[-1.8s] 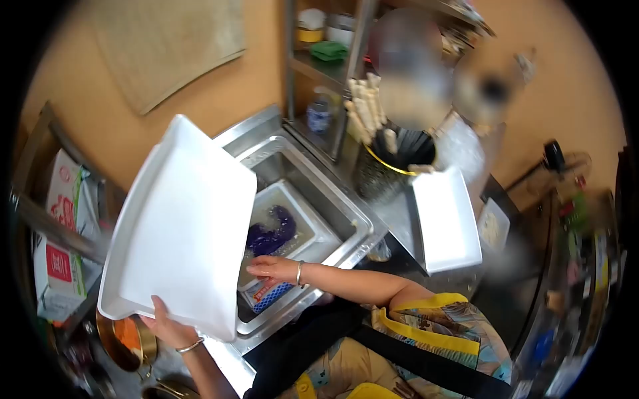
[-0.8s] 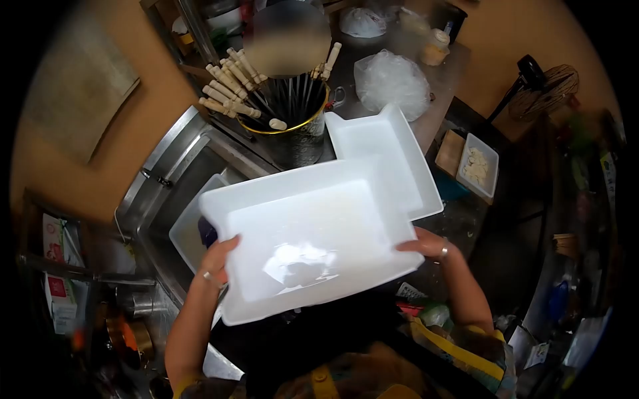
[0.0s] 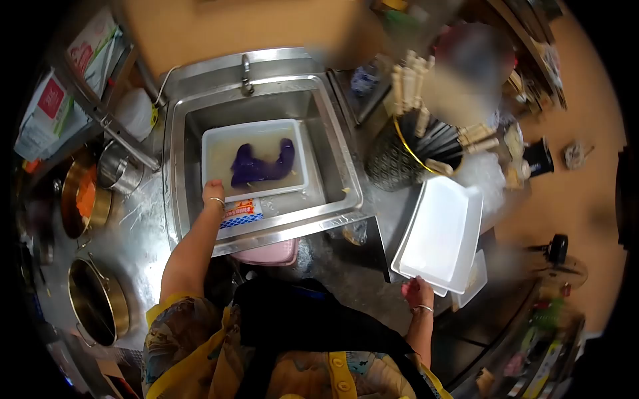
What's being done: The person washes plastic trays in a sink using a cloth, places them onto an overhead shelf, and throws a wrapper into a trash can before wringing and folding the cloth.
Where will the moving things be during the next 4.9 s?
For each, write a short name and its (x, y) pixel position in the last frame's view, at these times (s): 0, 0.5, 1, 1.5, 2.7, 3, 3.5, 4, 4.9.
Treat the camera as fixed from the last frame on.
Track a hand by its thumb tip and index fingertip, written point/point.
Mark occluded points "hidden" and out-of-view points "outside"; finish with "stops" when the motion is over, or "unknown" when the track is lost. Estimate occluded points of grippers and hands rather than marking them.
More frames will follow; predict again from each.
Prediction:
white plastic tray: (444, 232) (440, 228) (423, 237) (454, 248) (551, 223) hidden outside outside (71, 37)
white plastic tray: (409, 244) hidden hidden hidden hidden (577, 61) outside outside (128, 60)
left hand: (218, 183)/(220, 181) (222, 196)/(220, 194) (205, 210)/(197, 207) (246, 214)/(245, 207) (559, 253)/(559, 204) unknown
right hand: (422, 273)/(415, 279) (463, 246)/(458, 248) (449, 256)/(448, 257) (464, 278)/(464, 273) (541, 286)/(538, 273) (519, 268)/(515, 260) (460, 317)/(459, 318) (454, 297)/(454, 294) (425, 245)/(416, 242)

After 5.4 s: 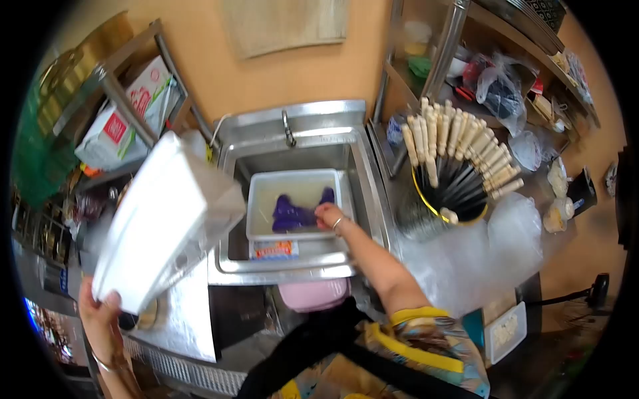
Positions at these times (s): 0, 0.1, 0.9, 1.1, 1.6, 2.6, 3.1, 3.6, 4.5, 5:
white plastic tray: (155, 221) (162, 213) (246, 157) (252, 156) (247, 152) outside hidden hidden hidden hidden
white plastic tray: (172, 224) (176, 218) (250, 166) (256, 165) (250, 160) outside hidden hidden hidden hidden
purple cloth: (298, 212) (297, 213) (273, 166) (290, 189) (289, 175) (297, 201) (297, 201) (297, 201) (282, 189) (269, 187)
left hand: (114, 293)/(106, 278) (122, 275)/(112, 263) (239, 163)/(227, 159) (251, 159)/(240, 161) (233, 155)/(222, 163) unknown
right hand: (314, 213)/(315, 211) (310, 209)/(318, 205) (276, 162)/(278, 158) (263, 160)/(264, 155) (268, 151)/(269, 147) (341, 247)/(332, 242) (422, 285)/(417, 278) (378, 250)/(371, 246) (295, 181)/(300, 183) (263, 200)/(268, 203)

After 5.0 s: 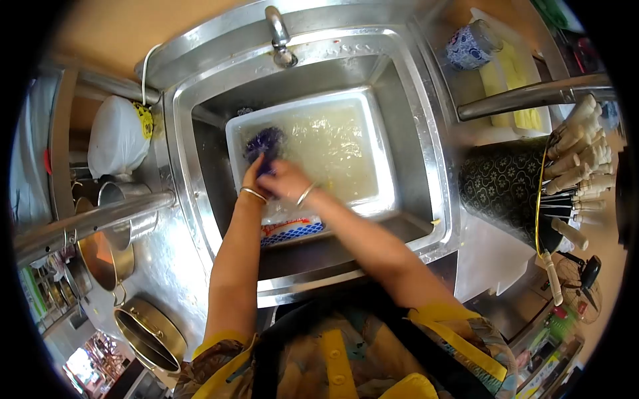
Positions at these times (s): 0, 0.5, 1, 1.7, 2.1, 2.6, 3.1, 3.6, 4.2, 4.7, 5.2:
purple cloth: (265, 150) (291, 166) (293, 157) (276, 162) (288, 161) (299, 157) (290, 164) (283, 215) (279, 188) (292, 178) (307, 238)
left hand: (255, 158)/(267, 154) (267, 167)/(276, 166) (263, 144)/(278, 137) (280, 149)/(295, 143) (265, 156)/(278, 157) (260, 154)/(276, 148) (260, 181)/(261, 181) (238, 172)/(310, 166) (285, 185)/(303, 178) (312, 189)/(298, 173) (302, 251)/(338, 242)
right hand: (262, 182)/(269, 180) (326, 152)/(332, 147) (320, 128)/(324, 128) (273, 174)/(287, 161) (296, 157)/(308, 139) (335, 128)/(342, 129) (317, 186)/(314, 171) (310, 210)/(264, 183) (317, 147)/(307, 127) (278, 161)/(291, 143) (313, 153)/(260, 160)

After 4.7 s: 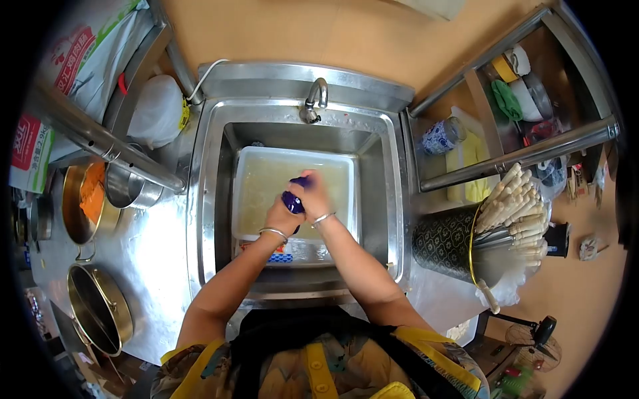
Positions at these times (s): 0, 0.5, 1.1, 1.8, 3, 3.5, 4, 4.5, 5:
purple cloth: (295, 199) (314, 223) (297, 202) (319, 223) (306, 223) (292, 207) (266, 257) (268, 253) (234, 233)
translucent plastic tub: (296, 195) (296, 195) (296, 195) (296, 195) (296, 195) (296, 195) (293, 194) (303, 188) (333, 188)
blue and orange printed plastic wrapper: (275, 252) (275, 252) (275, 252) (275, 252) (275, 252) (275, 252) (275, 252) (275, 252) (255, 272)
left hand: (303, 214)/(295, 200) (307, 233)/(329, 236) (318, 218)/(313, 215) (325, 236)/(336, 236) (321, 241)/(317, 243) (293, 224)/(284, 215) (254, 264)/(254, 253) (251, 256)/(253, 252) (236, 252)/(231, 236)
right hand: (289, 184)/(301, 175) (331, 174)/(293, 172) (284, 184)/(293, 185) (312, 203)/(317, 196) (293, 202)/(296, 204) (308, 195)/(313, 191) (342, 213)/(350, 211) (370, 192)/(368, 183) (399, 214)/(401, 210)

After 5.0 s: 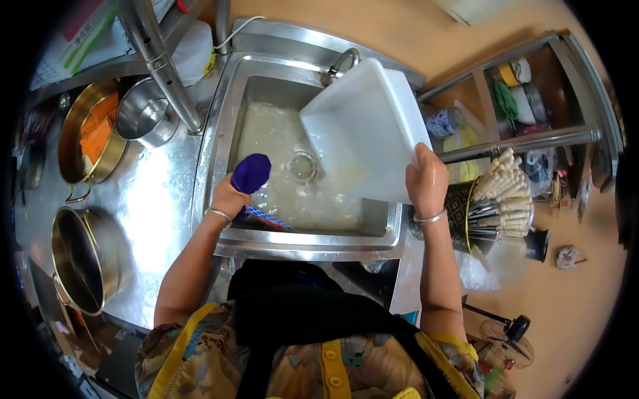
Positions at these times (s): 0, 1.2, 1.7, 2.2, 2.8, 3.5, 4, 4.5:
purple cloth: (250, 177) (157, 243) (413, 329) (440, 381) (387, 344) (372, 324) (388, 350) (456, 355)
translucent plastic tub: (364, 135) (350, 173) stops
blue and orange printed plastic wrapper: (266, 217) (358, 258) (439, 353) outside (328, 377) (295, 360) (342, 382) hidden
left hand: (249, 195)/(245, 179) (206, 250)/(197, 227) (383, 340)/(398, 300) (425, 388)/(432, 380) (379, 348)/(380, 344) (364, 329)/(364, 327) (383, 356)/(384, 350) (464, 348)/(464, 344)
right hand: (417, 165)/(420, 160) (389, 213)/(391, 204) (402, 315)/(419, 307) outside (317, 375)/(313, 375) (298, 357)/(297, 358) (344, 373)/(342, 373) (445, 369)/(446, 366)

